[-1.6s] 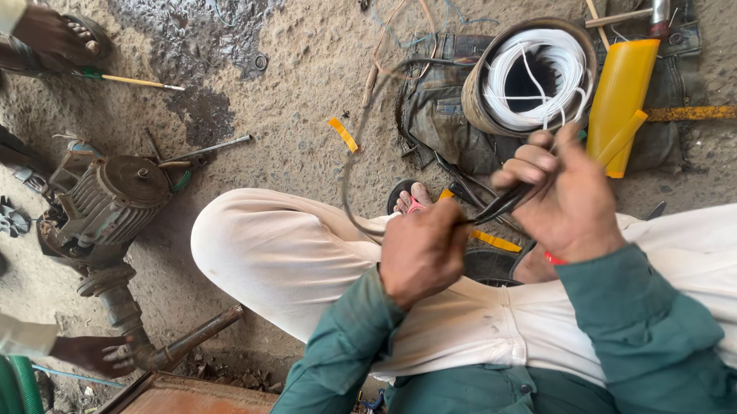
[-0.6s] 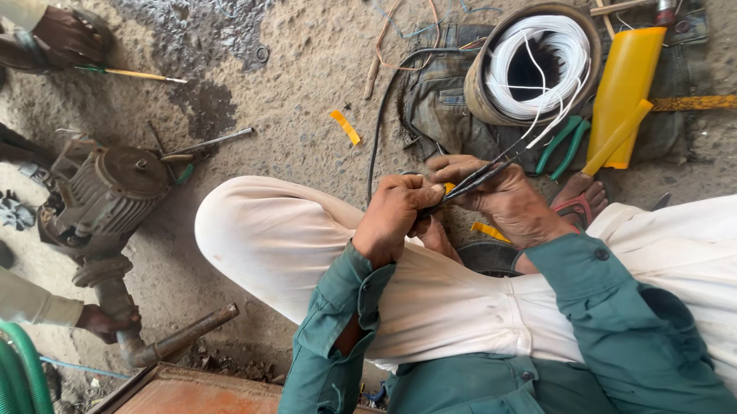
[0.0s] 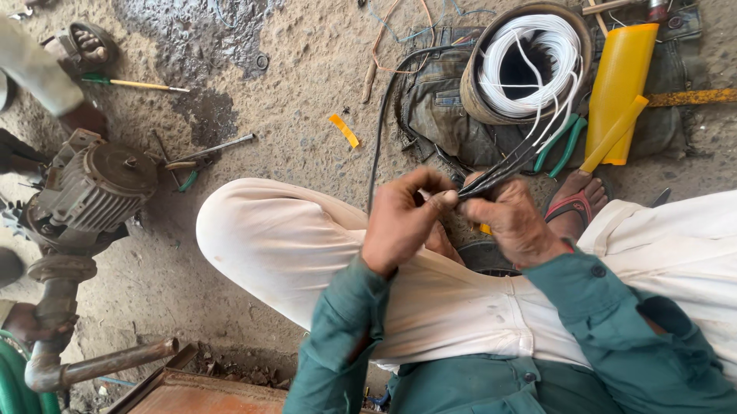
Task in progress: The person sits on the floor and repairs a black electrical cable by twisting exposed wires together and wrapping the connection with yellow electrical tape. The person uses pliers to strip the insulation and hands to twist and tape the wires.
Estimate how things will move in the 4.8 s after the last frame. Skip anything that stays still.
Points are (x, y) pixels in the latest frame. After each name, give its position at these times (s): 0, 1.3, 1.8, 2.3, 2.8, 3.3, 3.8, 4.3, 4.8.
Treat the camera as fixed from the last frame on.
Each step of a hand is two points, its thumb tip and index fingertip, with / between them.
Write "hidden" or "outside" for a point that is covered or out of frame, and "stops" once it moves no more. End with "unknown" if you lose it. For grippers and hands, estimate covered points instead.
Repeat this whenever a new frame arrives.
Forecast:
black cable spliced to white wire leads: (474, 187) (461, 184) (471, 188) (481, 178) (477, 168) (496, 141) (507, 110) (468, 146) (478, 166)
left hand: (449, 195)/(442, 192) (437, 187)/(427, 194) (454, 201)/(442, 205) (462, 197)/(451, 194) (468, 184)/(456, 188) (491, 153)/(485, 157) (507, 117)/(495, 125) (445, 129)/(438, 136) (468, 178)/(461, 181)
right hand: (460, 204)/(459, 207) (472, 172)/(457, 178) (517, 120)/(498, 128) (539, 112)/(515, 116) (558, 104)/(515, 121) (534, 123)/(540, 95) (520, 113)/(539, 72) (515, 157)/(515, 143) (538, 121)/(536, 113)

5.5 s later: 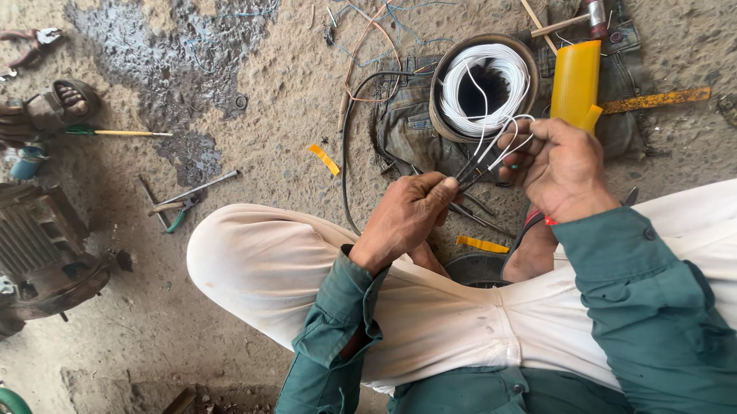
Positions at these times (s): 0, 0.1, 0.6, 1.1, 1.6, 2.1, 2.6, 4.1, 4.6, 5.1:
black cable spliced to white wire leads: (466, 176) (467, 178) (464, 181) (467, 177) (461, 185) (458, 195) (456, 200) (455, 183) (464, 183) (474, 201)
long yellow-backed tape strip: (588, 124) (588, 124) (588, 124) (588, 124) (588, 124) (588, 124) (588, 124) (591, 70) hidden hidden
left hand: (456, 182)/(455, 202) (458, 183)/(458, 204) (458, 184)/(451, 204) (457, 175)/(450, 206) (453, 171)/(452, 206) (439, 218)/(431, 206) (432, 223)/(434, 209) (460, 186)/(438, 198) (465, 179)/(451, 188) (482, 226)/(466, 204)
right hand: (536, 121)/(517, 124) (538, 122)/(518, 124) (515, 122)/(517, 138) (515, 112)/(479, 130) (493, 129)/(486, 137) (523, 91)/(497, 126) (508, 102)/(499, 146) (558, 55)/(589, 30) unknown

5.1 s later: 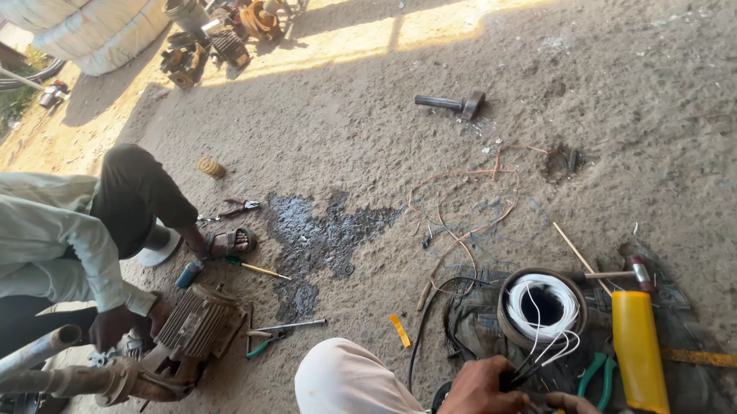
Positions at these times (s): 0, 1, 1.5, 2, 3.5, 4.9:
black cable spliced to white wire leads: (521, 375) (550, 384) (541, 378) (534, 369) (534, 392) (533, 411)
long yellow-backed tape strip: hidden (548, 405) (551, 397) (546, 403) outside hidden
left hand: (527, 401)/(514, 377) (544, 400)/(529, 393) (542, 392)/(533, 387) (520, 382)/(515, 384) (518, 400)/(514, 390) (519, 402)/outside
right hand: (572, 399)/(583, 378) (555, 402)/(560, 383) (553, 396)/(543, 397) (560, 407)/(548, 402) outside/(529, 408) outside/(518, 392)

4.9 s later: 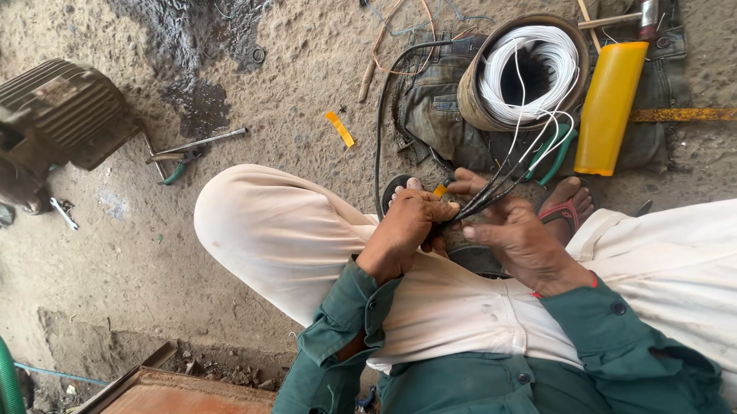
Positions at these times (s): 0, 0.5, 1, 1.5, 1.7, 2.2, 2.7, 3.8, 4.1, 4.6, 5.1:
black cable spliced to white wire leads: (470, 209) (478, 193) (488, 188) (475, 182) (474, 180) (466, 189) (469, 186) (459, 190) (460, 189) (466, 183) (466, 169)
long yellow-backed tape strip: hidden (481, 245) (496, 267) (454, 183) (452, 188) hidden hidden (458, 208) (456, 206) (453, 203) (460, 207)
left hand: (456, 203)/(453, 223) (465, 203)/(452, 201) (449, 209)/(465, 190) (448, 185)/(440, 204) (449, 183)/(442, 201) (446, 184)/(442, 201) (445, 182)/(429, 190) (443, 185)/(443, 200) (445, 181)/(436, 195) (440, 202)/(428, 200) (451, 185)/(442, 183)
right hand: (467, 236)/(454, 194) (480, 232)/(464, 236) (495, 250)/(476, 254) (511, 169)/(492, 170) (512, 162)/(485, 162) (537, 117)/(521, 151) (452, 207)/(440, 176) (472, 211)/(457, 167) (453, 203)/(449, 163) (463, 201)/(454, 194) (470, 212)/(460, 215)

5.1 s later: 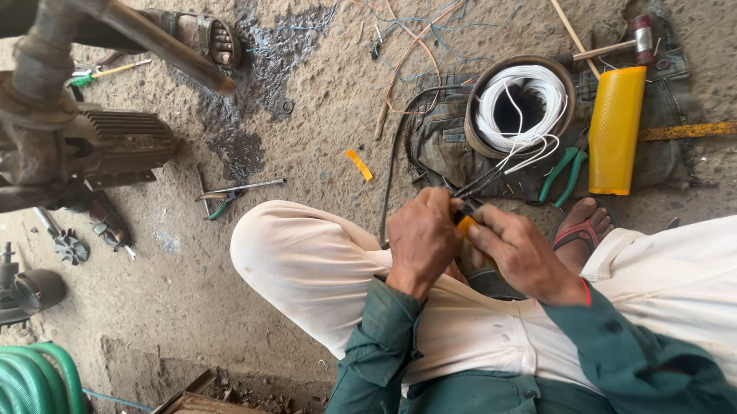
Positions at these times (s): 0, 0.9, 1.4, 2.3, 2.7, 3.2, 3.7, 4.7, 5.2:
black cable spliced to white wire leads: (470, 191) (477, 191) (474, 195) (492, 199) (477, 194) (473, 205) (467, 193) (467, 203) (467, 191)
long yellow-backed tape strip: (466, 227) (450, 205) (452, 199) (472, 201) (453, 199) (457, 180) (473, 225) (461, 218) (475, 246)
left hand: (456, 206)/(448, 205) (454, 204)/(453, 202) (460, 204)/(460, 201) (474, 206)/(478, 196) (456, 205)/(464, 198) (459, 202)/(464, 209) (450, 206)/(441, 202) (455, 191)/(454, 211) (448, 197)/(434, 191)
right hand: (475, 232)/(467, 234) (539, 150)/(503, 160) (541, 113)/(520, 138) (531, 133)/(517, 145) (505, 173)/(488, 164) (459, 219)/(442, 198) (469, 230)/(469, 248) (488, 214)/(473, 191) (472, 226)/(466, 224)

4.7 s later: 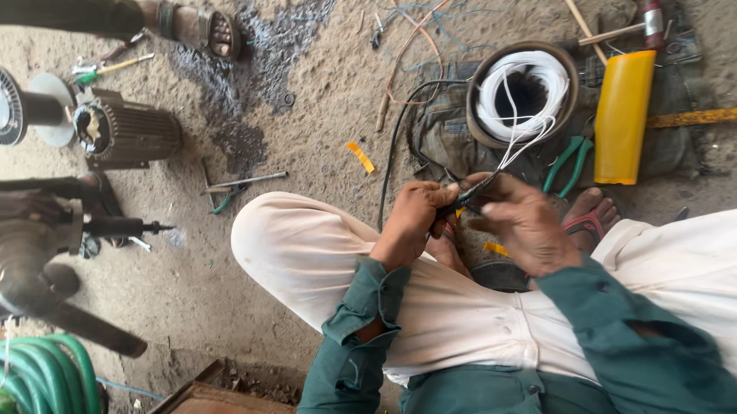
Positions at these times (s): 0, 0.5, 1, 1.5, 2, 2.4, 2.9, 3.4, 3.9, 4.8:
black cable spliced to white wire leads: (466, 197) (466, 184) (467, 190) (461, 206) (481, 195) (469, 193) (459, 206) (479, 193) (469, 194) (459, 208)
long yellow-backed tape strip: (461, 212) (476, 240) (449, 221) (474, 238) (500, 255) (451, 152) (483, 203) (495, 213) (448, 178) (457, 207)
left hand: (455, 184)/(454, 205) (447, 190)/(434, 184) (461, 211)/(448, 209) (456, 192)/(455, 206) (454, 207)/(464, 185) (457, 185)/(454, 197) (459, 188)/(451, 201) (457, 211)/(470, 190) (458, 187)/(462, 198) (458, 193)/(458, 203)
right hand: (488, 207)/(473, 184) (472, 220)/(467, 218) (467, 192)/(454, 211) (464, 214)/(452, 187) (493, 227)/(480, 240) (507, 171)/(489, 187) (464, 207)/(455, 194) (499, 216)/(480, 229) (500, 176)/(487, 194) (466, 204)/(457, 178)

